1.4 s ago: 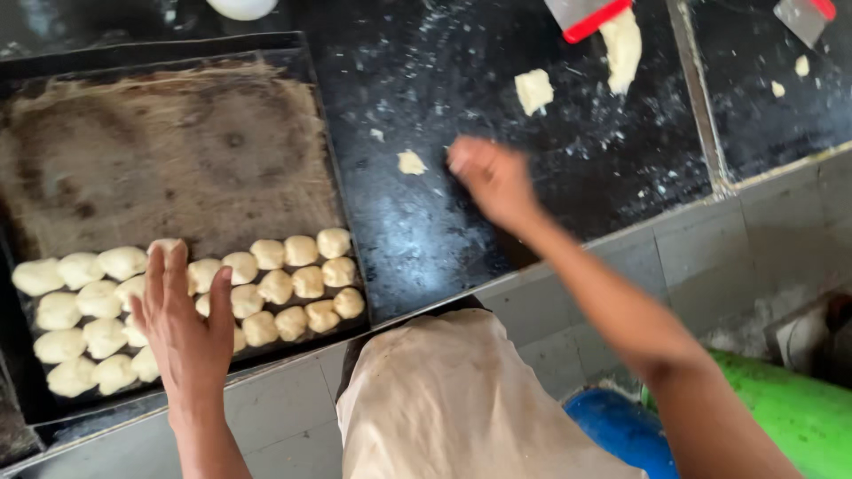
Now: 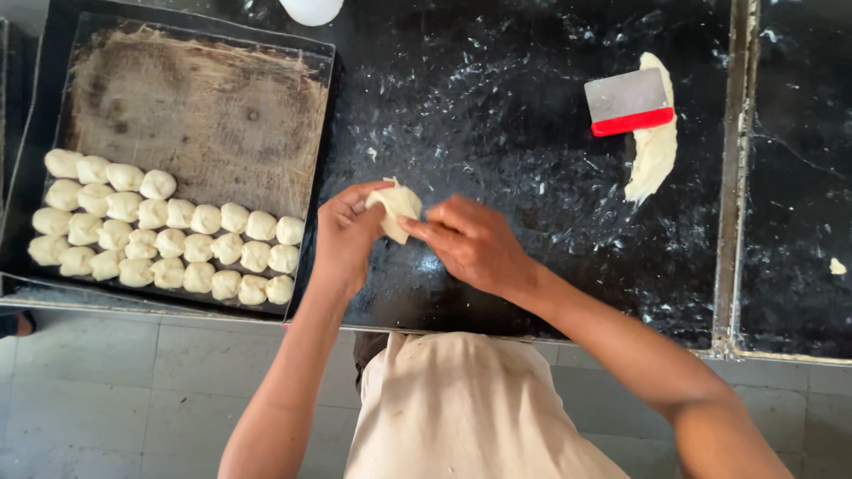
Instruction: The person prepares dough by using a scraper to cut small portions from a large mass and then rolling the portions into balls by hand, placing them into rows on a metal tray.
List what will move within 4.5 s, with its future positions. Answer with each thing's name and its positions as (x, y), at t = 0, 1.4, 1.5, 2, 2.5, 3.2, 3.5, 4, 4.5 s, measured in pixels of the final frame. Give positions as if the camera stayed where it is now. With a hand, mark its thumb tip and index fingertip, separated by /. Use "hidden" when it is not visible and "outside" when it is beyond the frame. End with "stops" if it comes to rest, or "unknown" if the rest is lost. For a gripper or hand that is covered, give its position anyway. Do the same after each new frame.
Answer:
red-handled dough scraper: (628, 102) (628, 102) (628, 102) (628, 102) (628, 102) (628, 102) (667, 73) (535, 59) (535, 59)
long dough strip: (654, 144) (654, 144) (654, 144) (654, 144) (654, 144) (654, 144) (654, 144) (716, 76) (595, 180)
small dough portion: (395, 210) (315, 220) (286, 216) (233, 247) (200, 175) stops
dough scrap: hidden (356, 180) (356, 180) (356, 180) (356, 180) (404, 153) (500, 111) stops
left hand: (384, 207)/(395, 186) (320, 228)/(309, 218) (277, 227)/(256, 190) (245, 259)/(236, 201) (222, 209)/(201, 173) (414, 169)/(419, 135) (408, 195)/(410, 163) (446, 222)/(450, 196) (521, 219)/(513, 176)
right hand: (420, 241)/(404, 214) (343, 223)/(325, 195) (309, 233)/(284, 225) (215, 252)/(199, 200) (275, 186)/(265, 148) (428, 153)/(424, 128) (622, 127)/(617, 84) (616, 51)/(640, 24) (597, 221)/(611, 208)

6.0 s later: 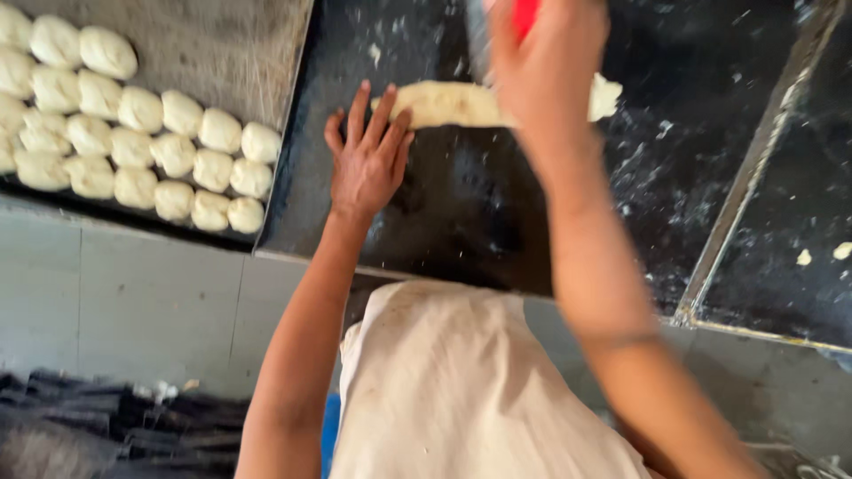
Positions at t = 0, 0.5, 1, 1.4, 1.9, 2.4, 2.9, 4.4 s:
red-handled dough scraper: (501, 33) (535, 65) (581, 84) (640, 64) stops
small dough portion: hidden (408, 106) (385, 97) (374, 152) (295, 156) (367, 136) (363, 63) (95, 26)
left hand: (410, 138)/(405, 117) (406, 131)/(398, 107) (376, 139)/(398, 111) (374, 141)/(381, 101) (303, 167)/(312, 107) (357, 168)/(374, 125) (366, 84)/(351, 73) (197, 44)/outside
right hand: (498, 15)/(524, 8) (530, 40)/(547, 29) (586, 69)/(623, 40) (384, 155)/(377, 125) (304, 152)/(290, 115) (383, 158)/(379, 117) (404, 88)/(402, 70) (250, 72)/(233, 7)

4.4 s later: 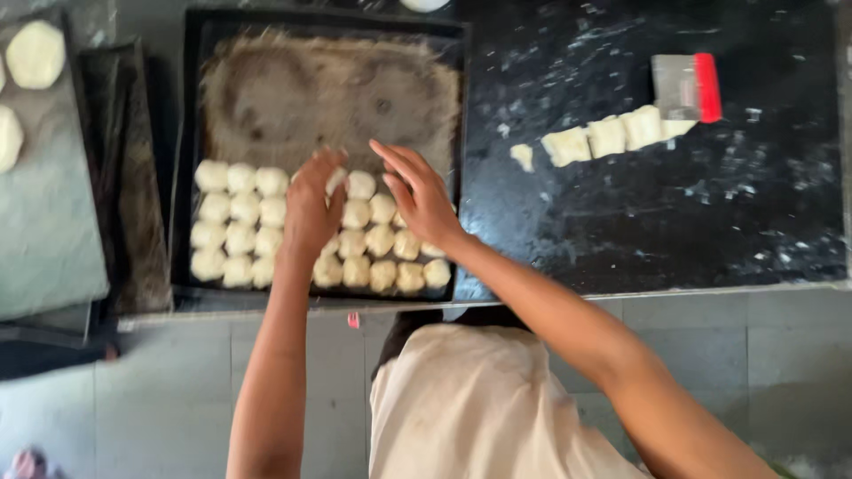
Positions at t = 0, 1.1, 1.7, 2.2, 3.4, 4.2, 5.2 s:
small dough portion: (566, 146) (513, 154) (471, 175) (457, 204) hidden hidden hidden
small dough portion: (606, 137) (606, 137) (606, 137) (606, 137) (538, 139) (563, 146) (519, 221)
left hand: (342, 179)/(336, 154) (479, 184)/(471, 139) (453, 188)/(447, 172) (446, 216)/(438, 196) (431, 187)/(426, 143) (490, 148)/(504, 132) (458, 216)/(481, 197)
right hand: (386, 183)/(374, 147) (494, 158)/(486, 141) (477, 197)/(478, 186) (468, 215)/(462, 206) (521, 156)/(516, 132) (570, 197)/(576, 168) (524, 220)/(539, 179)

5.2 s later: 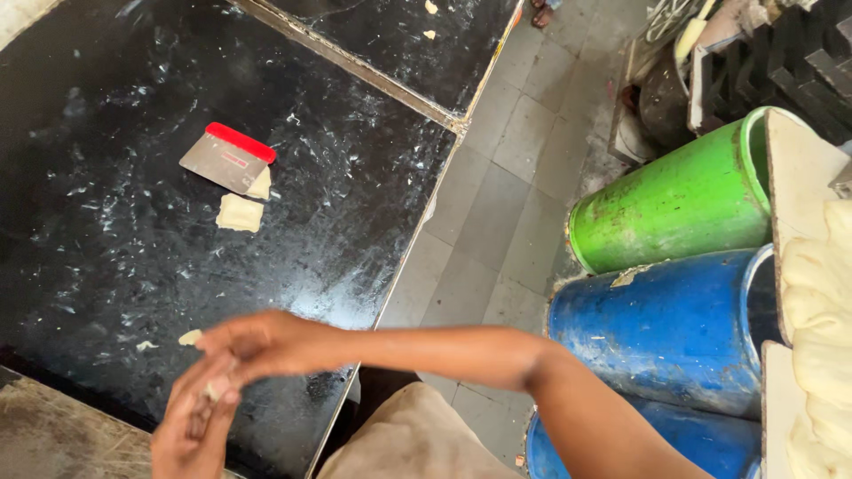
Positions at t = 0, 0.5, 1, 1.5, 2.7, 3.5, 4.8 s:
small dough portion: (216, 389) hidden hidden hidden hidden hidden (186, 439)
small dough portion: (240, 213) (240, 213) (237, 210) (157, 307) (168, 286) (210, 414) (233, 427)
right hand: (219, 381)/(186, 341) (93, 469)/outside (243, 258)/(221, 230) (168, 311)/(132, 309) (259, 370)/(241, 365) (252, 412)/(231, 420) (275, 423)/(208, 417)

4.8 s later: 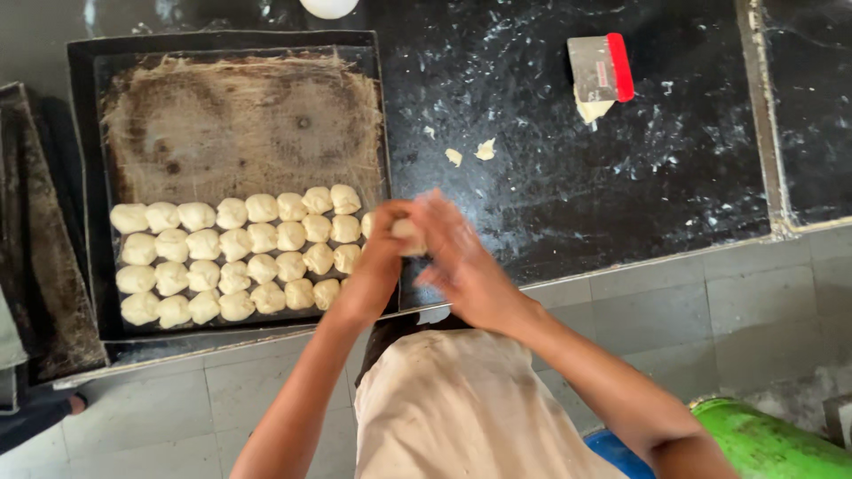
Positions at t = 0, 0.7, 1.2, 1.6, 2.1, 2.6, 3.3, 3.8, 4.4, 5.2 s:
red-handled dough scraper: (600, 68) (600, 68) (620, 78) (637, 86) (658, 97) stops
small dough portion: (407, 236) (394, 193) (394, 193) (394, 193) (394, 193) (394, 193) (394, 193) (394, 193) hidden hidden
small dough portion: (592, 108) (592, 108) (590, 106) (589, 104) (567, 123) (530, 173) (485, 184) (454, 208) (362, 146) hidden
dough scrap: (454, 157) (463, 148) (508, 135) (508, 135) (508, 135) (508, 135) (508, 135) (508, 135) (488, 140) (670, 128)
left hand: (405, 238)/(409, 194) (420, 181)/(399, 132) (511, 147)/(513, 125) (563, 146)/(579, 119) (529, 149)/(533, 125) (496, 181)/(510, 160) (463, 180)/(463, 176) (433, 212)/(449, 186) (339, 152)/(336, 126) (697, 194)/(721, 174)
right hand: (421, 266)/(412, 213) (457, 157)/(456, 137) unknown

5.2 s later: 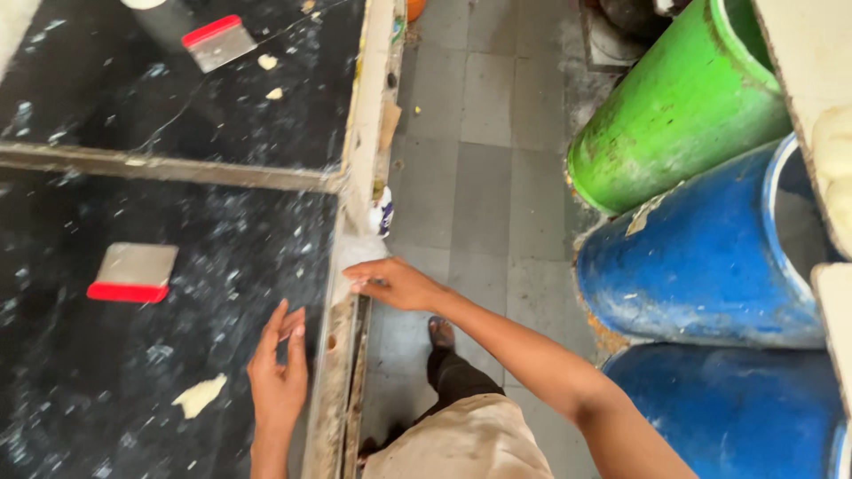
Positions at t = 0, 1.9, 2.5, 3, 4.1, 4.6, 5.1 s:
large dough mass: hidden (158, 114) (125, 256) (101, 359) (350, 35) outside (355, 209)
left hand: (297, 331)/(283, 301) (134, 170)/(124, 149) unknown
right hand: (357, 287)/(346, 272) (275, 142)/(267, 144) unknown

